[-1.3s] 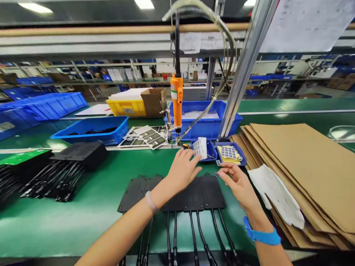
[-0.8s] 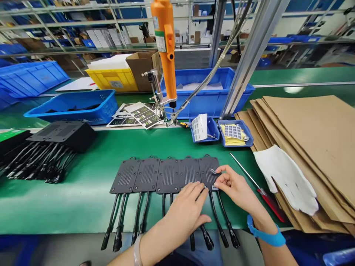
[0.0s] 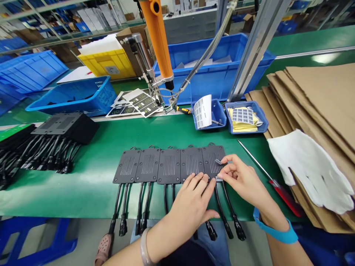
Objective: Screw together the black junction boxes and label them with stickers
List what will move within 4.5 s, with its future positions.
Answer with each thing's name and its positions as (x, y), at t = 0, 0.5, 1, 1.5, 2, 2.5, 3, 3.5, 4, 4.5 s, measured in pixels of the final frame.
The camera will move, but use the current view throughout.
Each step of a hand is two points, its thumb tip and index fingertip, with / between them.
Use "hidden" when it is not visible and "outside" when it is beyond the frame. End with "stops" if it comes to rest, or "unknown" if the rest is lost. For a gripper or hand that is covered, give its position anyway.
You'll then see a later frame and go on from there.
white sticker sheet: (203, 112) (203, 112) (203, 112) (203, 112) (203, 112) (203, 112) (203, 112) (203, 112) (195, 110) (196, 112)
small white sticker: (218, 162) (218, 160) (223, 164) (193, 181) stops
left hand: (219, 219)/(215, 180) (221, 218)/(218, 181) (215, 206)/(213, 180) (188, 206)/(188, 185) (195, 213)/(189, 185) (197, 217)/(192, 185) (198, 219)/(193, 186) (180, 188)/(182, 188) (180, 127)/(185, 110) (190, 118)/(193, 117)
right hand: (220, 173)/(221, 165) (219, 174)/(220, 163) (232, 182)/(223, 171) (198, 175)/(199, 181) (196, 174)/(197, 180) (196, 175)/(198, 180) (200, 174)/(196, 174) (212, 149)/(206, 143) (201, 120)/(199, 118) (204, 123)/(204, 117)

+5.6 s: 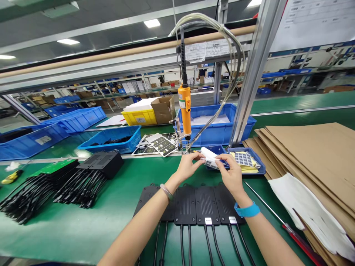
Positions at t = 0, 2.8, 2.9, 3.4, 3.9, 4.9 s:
right hand: (216, 160)/(215, 158) (218, 172)/(222, 158) (216, 182)/(220, 169) (185, 215)/(187, 204) (189, 213)/(189, 204) (190, 215)/(188, 207)

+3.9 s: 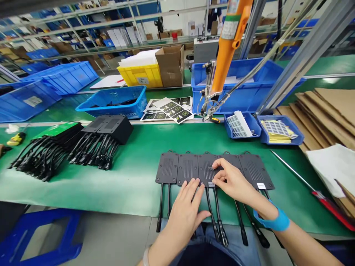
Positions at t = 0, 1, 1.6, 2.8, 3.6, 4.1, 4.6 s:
small white sticker: (210, 168) hidden hidden (188, 184) (188, 184) (188, 182) hidden
small white sticker: hidden hidden hidden (191, 174) (191, 174) (180, 174) (167, 174)
left hand: (208, 210)/(205, 186) (219, 224)/(211, 188) (215, 213)/(213, 185) (188, 207)/(185, 187) (196, 215)/(189, 186) (200, 209)/(189, 181) (162, 194)/(159, 179)
right hand: (215, 178)/(214, 170) (216, 179)/(213, 172) (221, 167)/(222, 160) (189, 178)/(193, 174) (191, 179)/(193, 174) (185, 165)/(188, 166) (168, 169)/(172, 175)

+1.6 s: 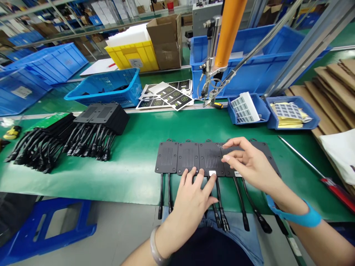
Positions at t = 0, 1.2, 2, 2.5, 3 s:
small white sticker: hidden (191, 163) (191, 163) (179, 163) (166, 163)
left hand: (216, 200)/(214, 174) (188, 196)/(185, 176) (197, 203)/(189, 176) (201, 197)/(190, 171) (161, 184)/(158, 169)
right hand: (224, 156)/(225, 149) (189, 167)/(193, 163) (191, 168)/(193, 163) (184, 155)/(187, 155) (167, 159)/(171, 164)

